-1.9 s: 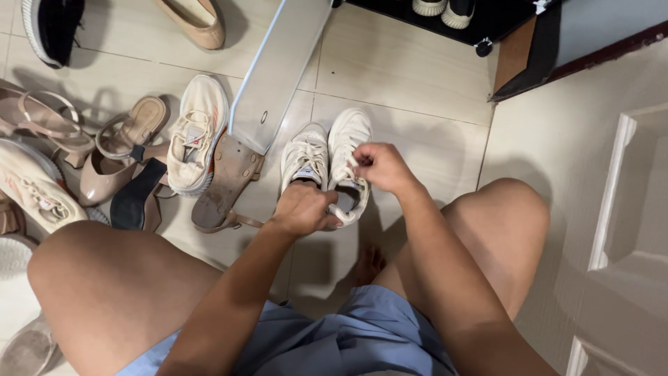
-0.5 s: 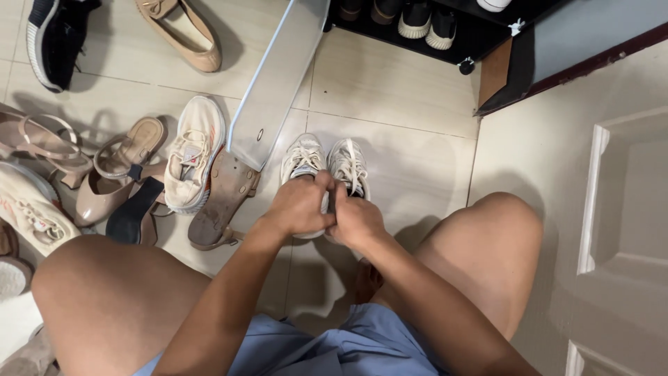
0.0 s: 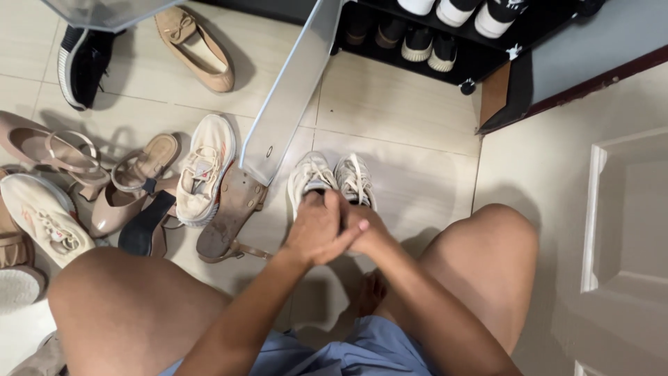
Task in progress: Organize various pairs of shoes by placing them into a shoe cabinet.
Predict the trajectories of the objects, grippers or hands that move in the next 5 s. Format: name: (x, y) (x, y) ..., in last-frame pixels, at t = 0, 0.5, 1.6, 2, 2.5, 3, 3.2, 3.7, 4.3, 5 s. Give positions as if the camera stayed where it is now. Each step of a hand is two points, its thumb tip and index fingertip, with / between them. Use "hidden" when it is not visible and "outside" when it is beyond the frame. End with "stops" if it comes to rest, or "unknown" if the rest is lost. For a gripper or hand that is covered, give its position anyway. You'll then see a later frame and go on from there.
white lace-up sneaker: (311, 190) (322, 176) outside outside outside outside outside hidden hidden hidden
white lace-up sneaker: (355, 188) (368, 180) outside outside outside outside outside hidden hidden hidden
cream sneaker with orange sole: (206, 169) (206, 169) (206, 169) (206, 169) (206, 169) (206, 169) (206, 169) (206, 169) (206, 169) (164, 175)
left hand: (363, 224)/(335, 202) (381, 214)/(345, 187) (527, 64)/outside (413, 98)/(410, 42) (370, 117)/(365, 65) (352, 136)/(345, 96) (309, 157)/(299, 126) (135, 178)/(113, 161) (161, 241)/(141, 230) (85, 244)/(61, 240)
right hand: (325, 231)/(330, 202) (342, 218)/(345, 204) outside outside outside outside outside (278, 178)/(262, 143) (207, 235)/(200, 216) (175, 215)/(166, 201)

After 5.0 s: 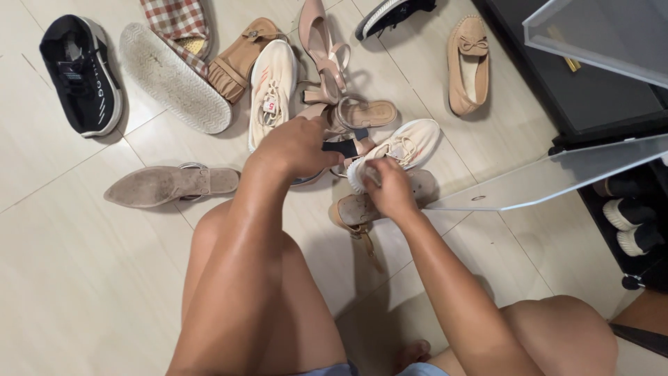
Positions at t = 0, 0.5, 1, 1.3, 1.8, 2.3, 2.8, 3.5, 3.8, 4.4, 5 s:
cream sneaker with orange sole: (397, 154) (389, 152) (380, 150) (375, 152) (379, 154) (392, 156) (420, 151) (484, 217) (553, 259) outside outside
cream sneaker with orange sole: (272, 94) (272, 94) (272, 94) (272, 94) (272, 94) (272, 95) (269, 108) (343, 161) (414, 178) outside outside
left hand: (340, 162)/(317, 134) (348, 166)/(327, 144) (350, 167)/(339, 151) (353, 169)/(334, 145) (295, 139)/(293, 134) (280, 149)/(275, 128) (280, 135)/(273, 133) (326, 151)/(335, 142) (385, 188)/(411, 149) outside outside
right hand: (364, 181)/(368, 165) (372, 149)/(375, 142) (356, 138)/(363, 124) (335, 127)/(335, 107) (358, 148)/(366, 129) (352, 191)/(371, 165) (385, 182)/(394, 165) (501, 248)/(494, 229) (572, 307)/(561, 293) outside outside

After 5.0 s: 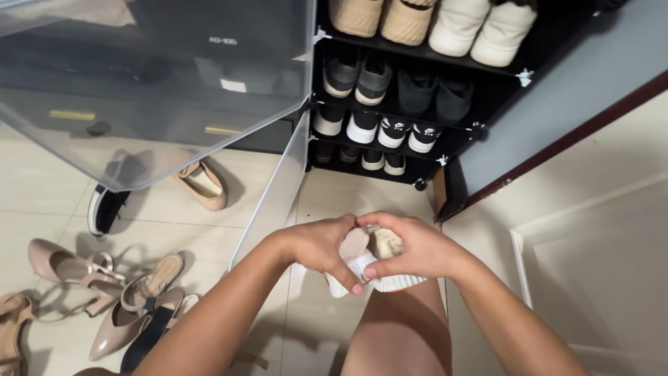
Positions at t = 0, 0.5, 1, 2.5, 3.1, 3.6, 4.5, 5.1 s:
cream sneaker with orange sole: (391, 256) (408, 213) (475, 103) (492, 46) (466, 64) hidden hidden hidden
cream sneaker with orange sole: (350, 261) (356, 216) (413, 98) (447, 40) (444, 63) hidden hidden hidden
tan ankle-strap sandal: (226, 298) (226, 298) (226, 298) (226, 298) (226, 298) (226, 298) (229, 296) (186, 280)
left hand: (356, 290)/(363, 236) (357, 281)/(367, 242) (372, 162)/(392, 138) (422, 87)/(445, 55) (303, 206)/(300, 160) (194, 265)/(165, 240) (132, 316)/(111, 304) (101, 316)/(76, 313)
right hand: (368, 274)/(358, 222) (406, 286)/(376, 239) (440, 181)/(440, 166) (456, 85)/(452, 74) (313, 179)/(314, 171) (184, 262)/(178, 261) (212, 343)/(173, 327) (168, 302)/(146, 265)

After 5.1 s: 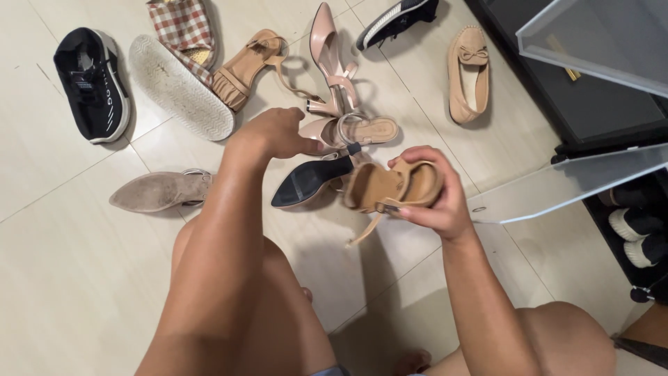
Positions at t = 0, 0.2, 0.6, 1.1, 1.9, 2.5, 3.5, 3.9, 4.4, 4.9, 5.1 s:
tan ankle-strap sandal: (391, 188) (339, 180) (332, 175) (332, 194) (341, 232) stops
pink pointed high heel: (313, 178) (313, 178) (313, 178) (313, 178) (328, 174) (307, 173) (324, 179) (318, 190) (348, 173) (384, 165) (360, 153)
pink pointed high heel: (330, 59) (330, 59) (330, 59) (330, 59) (330, 59) (325, 55) (415, 184) (420, 185) (412, 185) (429, 190) (431, 202)
left hand: (319, 150)/(297, 123) (318, 146)/(298, 120) (317, 147)/(296, 128) (332, 185)/(318, 165) (327, 180)/(314, 167) (329, 198)/(323, 172) (340, 175)/(338, 158) (358, 219)/(319, 190) (373, 217)/(347, 191) (380, 185)/(380, 171) (364, 186)/(360, 156)
right hand: (398, 211)/(403, 156) (398, 207)/(390, 169) (369, 211)/(373, 185) (358, 222)/(358, 201) (365, 161)/(366, 143) (343, 111)/(337, 92) (379, 213)/(404, 205) (398, 204)/(413, 204) (383, 223)/(412, 210) (416, 224)/(422, 207) (437, 230)/(428, 220)

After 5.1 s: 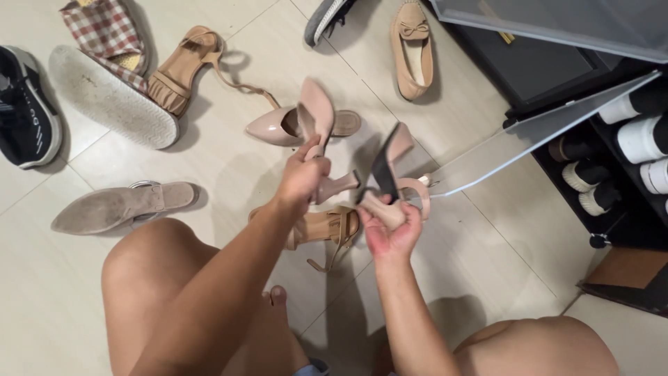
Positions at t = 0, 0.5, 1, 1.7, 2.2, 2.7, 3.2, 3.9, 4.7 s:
pink pointed high heel: (318, 136) (332, 148) (343, 222) hidden hidden hidden hidden hidden hidden
pink pointed high heel: (392, 175) (391, 158) (446, 191) hidden hidden hidden hidden hidden hidden
left hand: (326, 169)/(321, 139) (310, 184)/(334, 154) (291, 302)/(341, 235) unknown
right hand: (405, 204)/(396, 195) (412, 220)/(390, 212) (469, 258)/(437, 241) unknown

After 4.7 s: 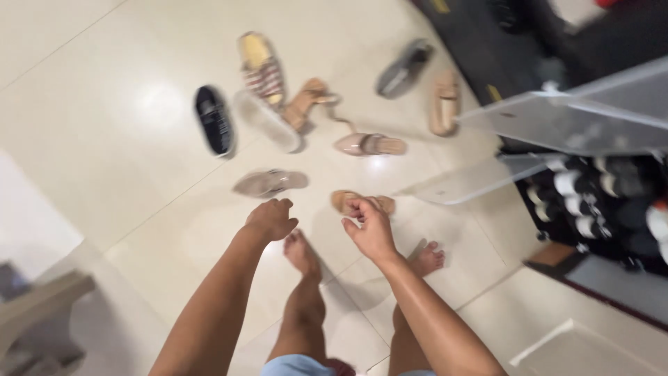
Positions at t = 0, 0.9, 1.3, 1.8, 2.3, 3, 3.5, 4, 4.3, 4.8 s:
black sneaker with white sole edge: (214, 121) (214, 121) (214, 121) (214, 121) (215, 126) (228, 130) (209, 103) (289, 132) (334, 167) (443, 266)
black sneaker with white sole edge: (404, 69) (404, 69) (404, 69) (404, 69) (367, 77) (333, 103) (360, 120) (350, 146) (396, 180) (488, 296)
left hand: (294, 222)/(288, 204) (258, 198)/(253, 189) (275, 167)/(270, 160) (253, 134)/(239, 124) (192, 104)/(198, 106) (245, 136)/(242, 139) (229, 138)/(225, 131) (273, 160)/(286, 144) (324, 201)/(322, 191) (406, 288)/(420, 265)
right hand: (345, 221)/(348, 204) (321, 188)/(324, 180) (349, 150)/(351, 147) (370, 105)/(380, 101) (365, 122)/(372, 115) (323, 96)/(329, 102) (388, 120)/(380, 121) (372, 174)/(364, 166) (410, 215)/(399, 204) (423, 317)/(440, 296)

